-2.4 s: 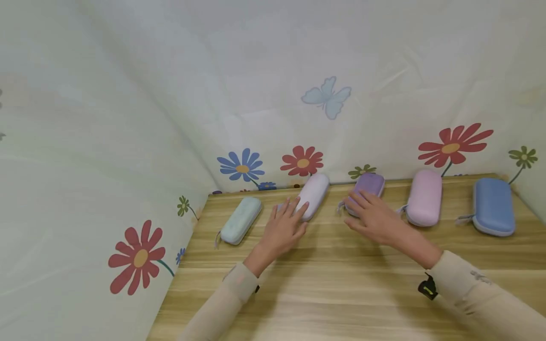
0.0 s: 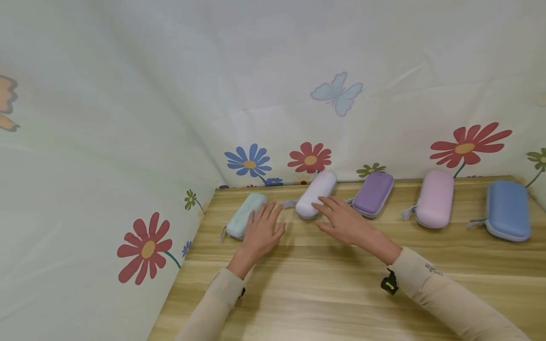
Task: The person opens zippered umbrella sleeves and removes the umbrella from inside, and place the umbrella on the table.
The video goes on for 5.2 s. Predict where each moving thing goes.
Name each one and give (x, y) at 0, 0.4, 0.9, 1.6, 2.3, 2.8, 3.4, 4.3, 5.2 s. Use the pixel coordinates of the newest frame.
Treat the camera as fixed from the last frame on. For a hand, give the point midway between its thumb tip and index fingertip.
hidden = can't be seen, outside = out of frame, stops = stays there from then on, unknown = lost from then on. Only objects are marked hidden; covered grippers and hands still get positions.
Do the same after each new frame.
mint green zippered umbrella case: (246, 215) (246, 215) (246, 215) (247, 212) (250, 214) (261, 224) (274, 231) (305, 241) (318, 240)
left hand: (277, 212) (273, 212) (265, 210) (248, 208) (244, 212) (256, 222) (268, 228) (296, 237) (308, 226)

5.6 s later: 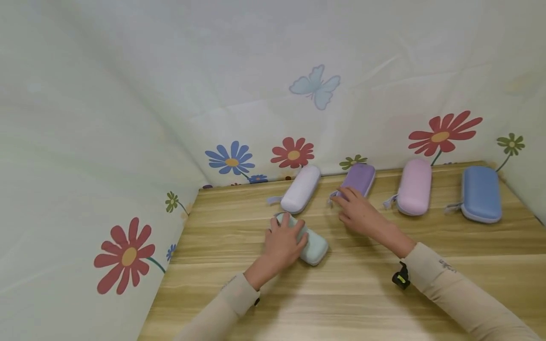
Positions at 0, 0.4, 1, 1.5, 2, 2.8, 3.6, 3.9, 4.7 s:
mint green zippered umbrella case: (302, 239) (293, 247) (293, 240) stops
left hand: (299, 225) (299, 237) (296, 230) (293, 231) (291, 227) (291, 229) (293, 232) (294, 230) (298, 235)
right hand: (329, 203) (328, 204) (322, 209) (314, 222) (311, 237) (313, 238) (311, 234) (313, 232) (313, 218)

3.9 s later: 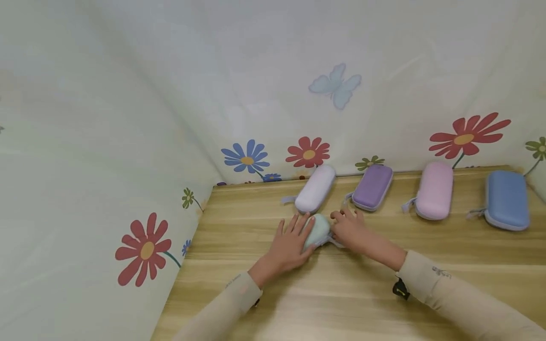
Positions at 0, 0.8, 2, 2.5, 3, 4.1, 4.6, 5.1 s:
left hand: (308, 230) (313, 235) (293, 230) (299, 224) (302, 223) (302, 223) stops
right hand: (328, 233) (328, 219) (335, 252) (329, 264) (325, 266) (322, 248) (320, 245) (319, 244)

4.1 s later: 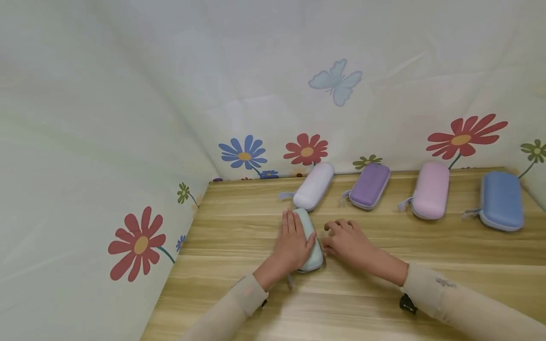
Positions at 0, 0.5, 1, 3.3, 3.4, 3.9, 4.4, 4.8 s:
left hand: (299, 221) (302, 222) (303, 223) (308, 229) (308, 226) (300, 221) stops
right hand: (319, 246) (317, 243) (316, 242) (328, 231) (329, 237) (324, 253) (325, 252) (328, 251)

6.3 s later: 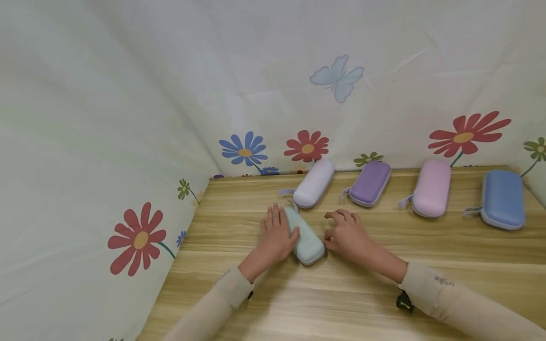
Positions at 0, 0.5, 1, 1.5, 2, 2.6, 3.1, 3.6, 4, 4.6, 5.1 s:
mint green zippered umbrella case: (303, 235) (300, 237) (300, 236) (300, 237) (300, 236) (300, 236) (300, 237) (292, 235) (278, 230) (263, 221) (250, 207)
right hand: (319, 241) (313, 247) (309, 231) (304, 216) (304, 216) (319, 206) (324, 209) (327, 208) unknown

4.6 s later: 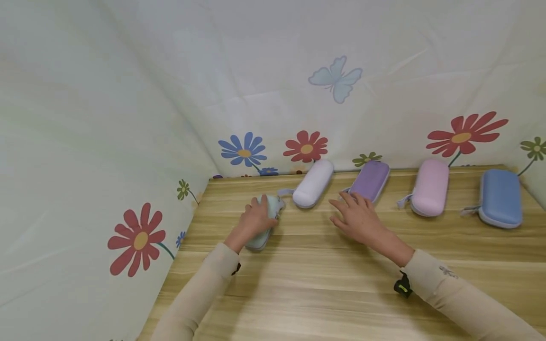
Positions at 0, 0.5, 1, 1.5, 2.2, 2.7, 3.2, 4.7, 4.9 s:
mint green zippered umbrella case: (263, 222) (249, 208) (244, 196) (243, 195) (244, 194) (245, 194) (246, 195) (241, 196) (240, 197)
left hand: (265, 206) (255, 197) (248, 191) (250, 189) (249, 183) (252, 190) (253, 191) (219, 183) (216, 187)
right hand: (323, 208) (320, 207) (319, 208) (318, 208) (319, 208) (319, 209) (313, 207) (262, 192) (261, 192)

